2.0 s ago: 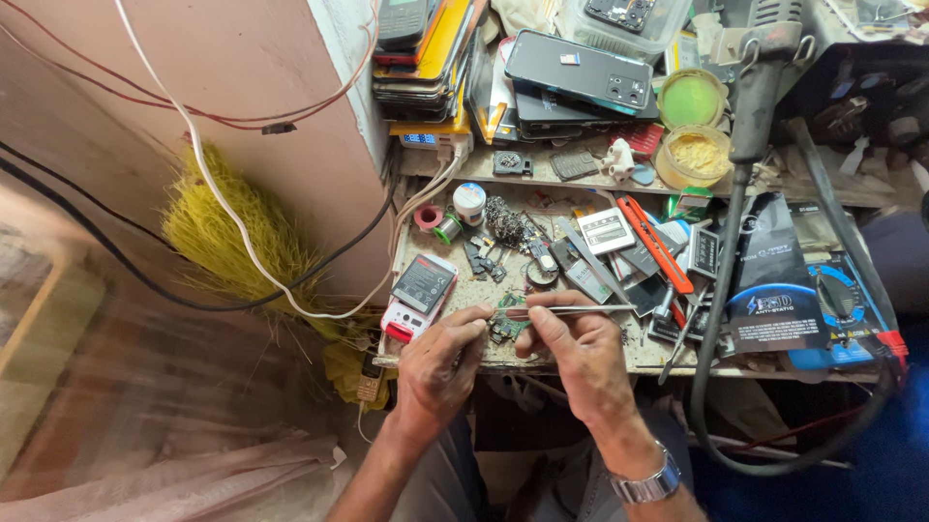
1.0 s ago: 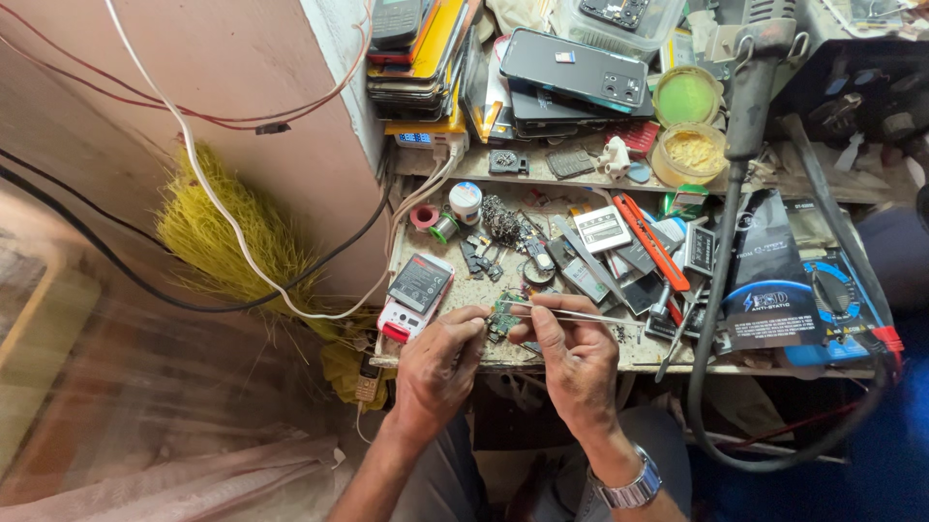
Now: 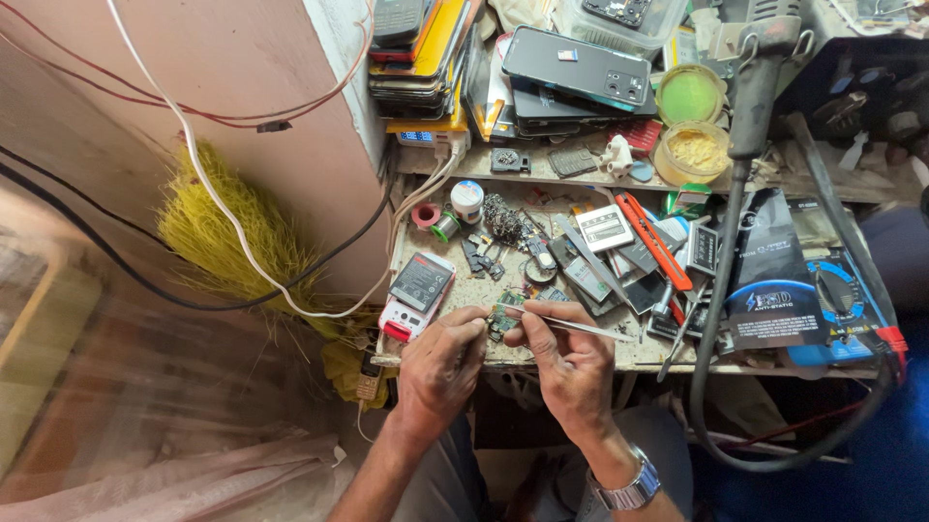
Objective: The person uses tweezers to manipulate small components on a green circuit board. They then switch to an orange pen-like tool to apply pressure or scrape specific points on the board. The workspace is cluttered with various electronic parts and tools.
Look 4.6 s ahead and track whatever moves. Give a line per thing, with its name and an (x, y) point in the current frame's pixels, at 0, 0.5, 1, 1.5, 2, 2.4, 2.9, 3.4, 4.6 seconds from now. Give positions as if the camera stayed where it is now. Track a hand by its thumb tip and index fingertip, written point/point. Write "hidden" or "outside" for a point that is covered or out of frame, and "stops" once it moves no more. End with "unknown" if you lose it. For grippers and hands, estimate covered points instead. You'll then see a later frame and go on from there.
metal tweezers: (569, 323) (569, 314) (574, 314) (570, 315) (565, 301) (567, 297) (571, 310) (576, 306) (571, 288)
left hand: (486, 328)/(476, 324) (486, 330)/(474, 325) (488, 330)/(477, 326) (487, 329)/(477, 323) (487, 334)/(478, 327) (484, 333)/(476, 328) (481, 329)/(477, 324) (472, 328)/(470, 325) (470, 313)/(462, 300)
right hand: (529, 324)/(525, 307) (534, 318)/(528, 305) (545, 315)/(538, 302) (536, 318)/(529, 306) (539, 307)/(528, 299) (552, 304)/(541, 295) (547, 314)/(535, 304) (561, 309)/(554, 298) (584, 326)/(611, 333)

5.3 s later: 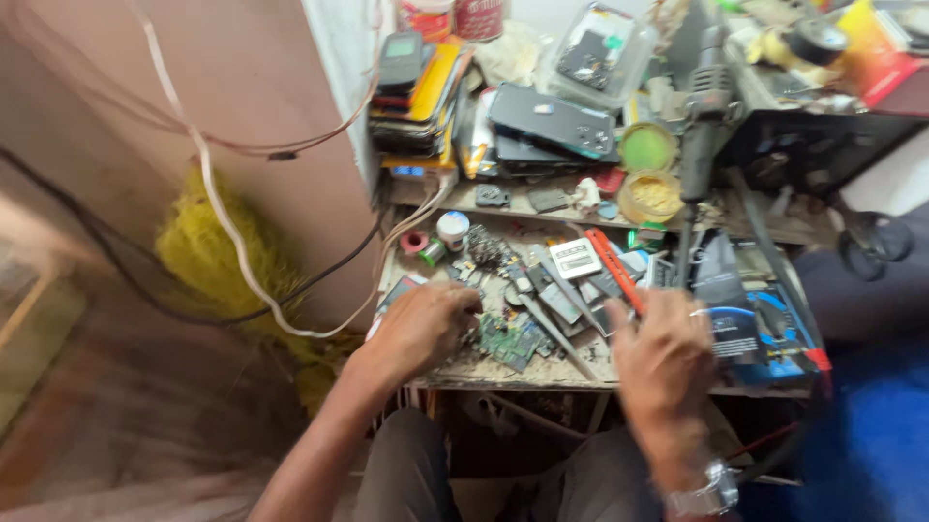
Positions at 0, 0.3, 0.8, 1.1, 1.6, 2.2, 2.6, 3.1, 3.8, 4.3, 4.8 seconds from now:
orange utility knife: (617, 273) (638, 266) (566, 326) (561, 350) (544, 358) (544, 359) (536, 366) stops
left hand: (472, 320)/(466, 316) (454, 316)/(467, 303) (463, 349)/(466, 327) (459, 351)/(459, 334) (456, 344)/(457, 328) stops
right hand: (608, 308)/(636, 299) (643, 295)/(660, 281) (526, 335)/(525, 334) (517, 338)/(523, 336) (503, 350)/(502, 334) stops

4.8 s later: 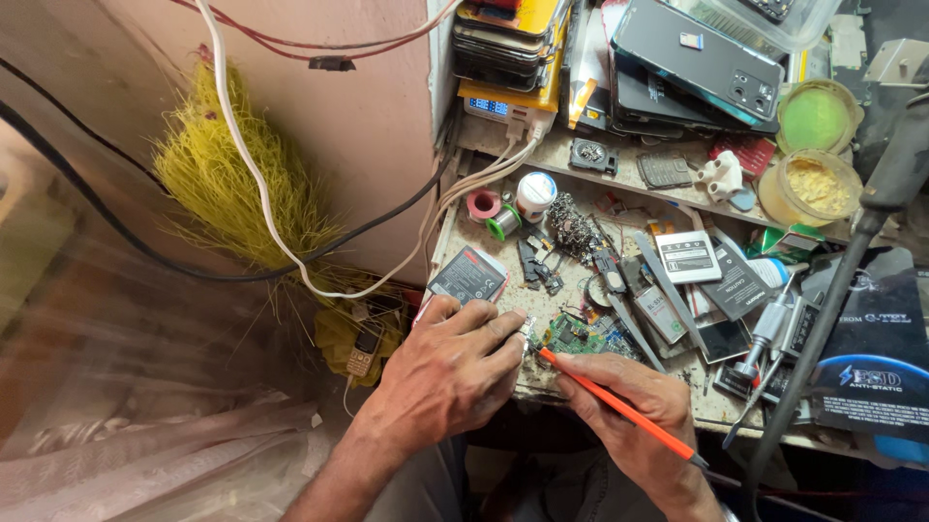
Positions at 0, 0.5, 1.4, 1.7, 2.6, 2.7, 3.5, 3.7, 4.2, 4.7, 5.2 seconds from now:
orange utility knife: (618, 406) (622, 408) (623, 402) (635, 403) (624, 395) (622, 397) (628, 393) (624, 390) (625, 380) (627, 374) (622, 391)
right hand: (565, 383)/(562, 356) (568, 388)/(562, 365) (571, 384)/(565, 356) (578, 387)/(569, 360) (572, 382)/(565, 354) (571, 384)/(564, 356) (573, 377)/(567, 354) (570, 376)/(561, 353) (572, 369)/(563, 349) (574, 364)/(564, 346) (572, 379)/(564, 353)

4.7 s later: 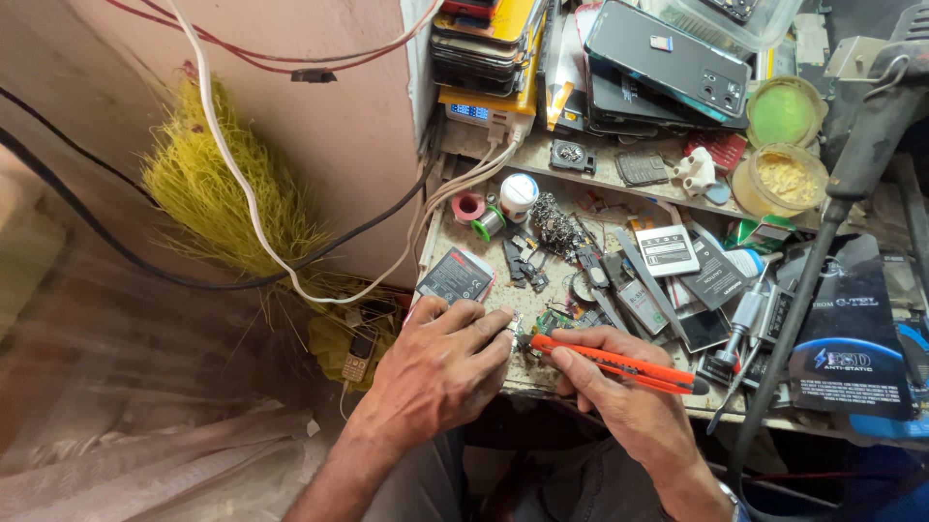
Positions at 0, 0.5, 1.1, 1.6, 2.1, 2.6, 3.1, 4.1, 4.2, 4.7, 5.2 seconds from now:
orange utility knife: (614, 364) (610, 381) (613, 385) (609, 388) (605, 386) (606, 385) (620, 381) (613, 379) (613, 379) (613, 377) (616, 372)
right hand: (563, 356)/(553, 340) (562, 371)/(553, 346) (565, 373)/(556, 348) (561, 383)/(547, 358) (557, 376)/(546, 351) (559, 374)/(548, 349) (568, 375)/(556, 348) (561, 366)/(553, 350) (558, 366)/(553, 351) (561, 365)/(556, 348) (564, 360)/(556, 345)

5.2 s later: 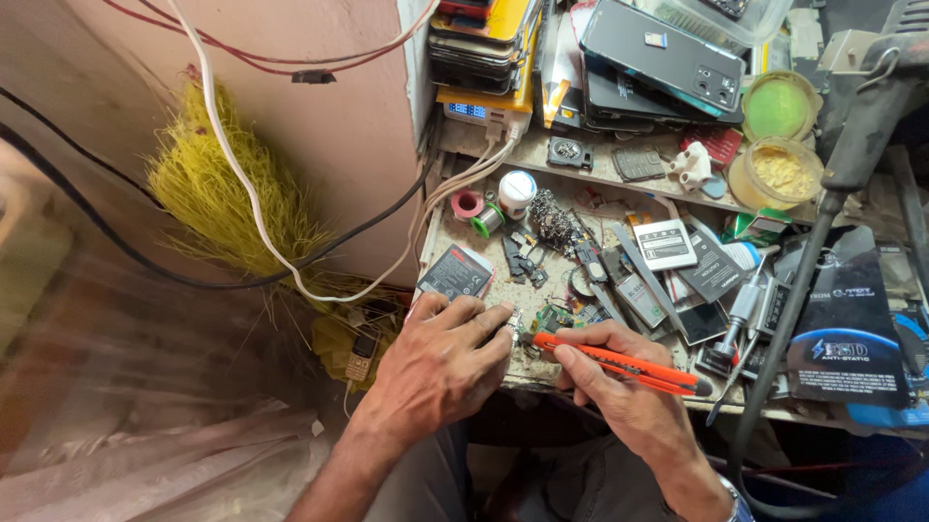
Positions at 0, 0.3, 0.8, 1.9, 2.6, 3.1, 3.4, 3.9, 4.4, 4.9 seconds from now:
orange utility knife: (617, 364) (611, 362) (613, 362) (612, 360) (619, 371) (592, 368) (610, 373) (627, 362) (619, 362) (619, 360)
small metal electronic component: (515, 325) (516, 324) (516, 325) (515, 326) (517, 335) (532, 330) (532, 334) (532, 341) (520, 333) (522, 333)
left hand: (503, 359)/(504, 341) (505, 360)/(503, 342) (505, 361)/(503, 343) (505, 360)/(504, 342) (504, 354)/(511, 337) (525, 380)/(524, 315) (523, 370)/(529, 307) (519, 372)/(526, 329) (505, 376)/(511, 347) (501, 383)/(515, 337)
right hand: (565, 352)/(556, 338) (562, 354)/(555, 340) (563, 353)/(555, 339) (561, 352)/(555, 340) (569, 349)/(563, 316) (538, 344)/(540, 324) (554, 348)/(552, 324) (578, 343)/(569, 323) (572, 353)/(565, 334) (572, 349)/(568, 330)

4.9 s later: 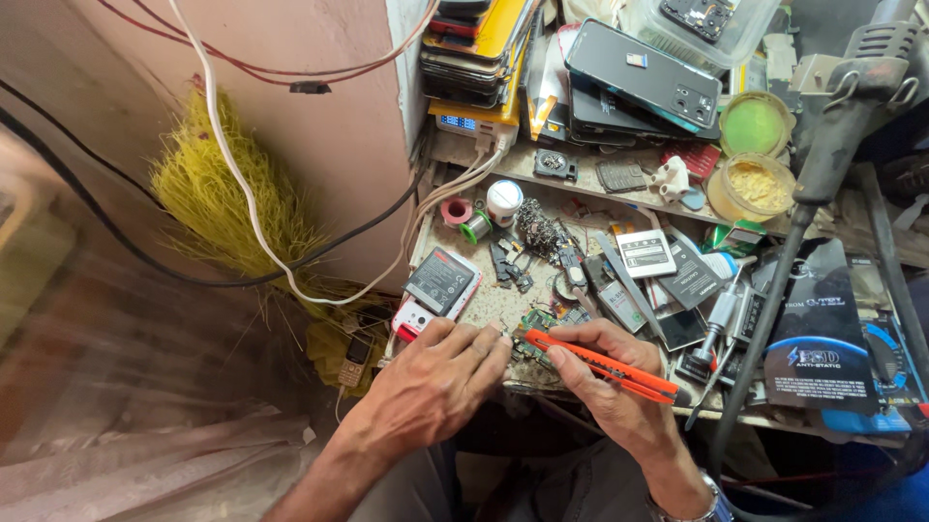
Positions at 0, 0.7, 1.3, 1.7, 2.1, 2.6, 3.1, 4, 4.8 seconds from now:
left hand: (488, 384)/(502, 340) (490, 381)/(509, 346) (489, 379)/(495, 343) (469, 384)/(493, 346) (463, 380)/(492, 331) (480, 381)/(495, 341) stops

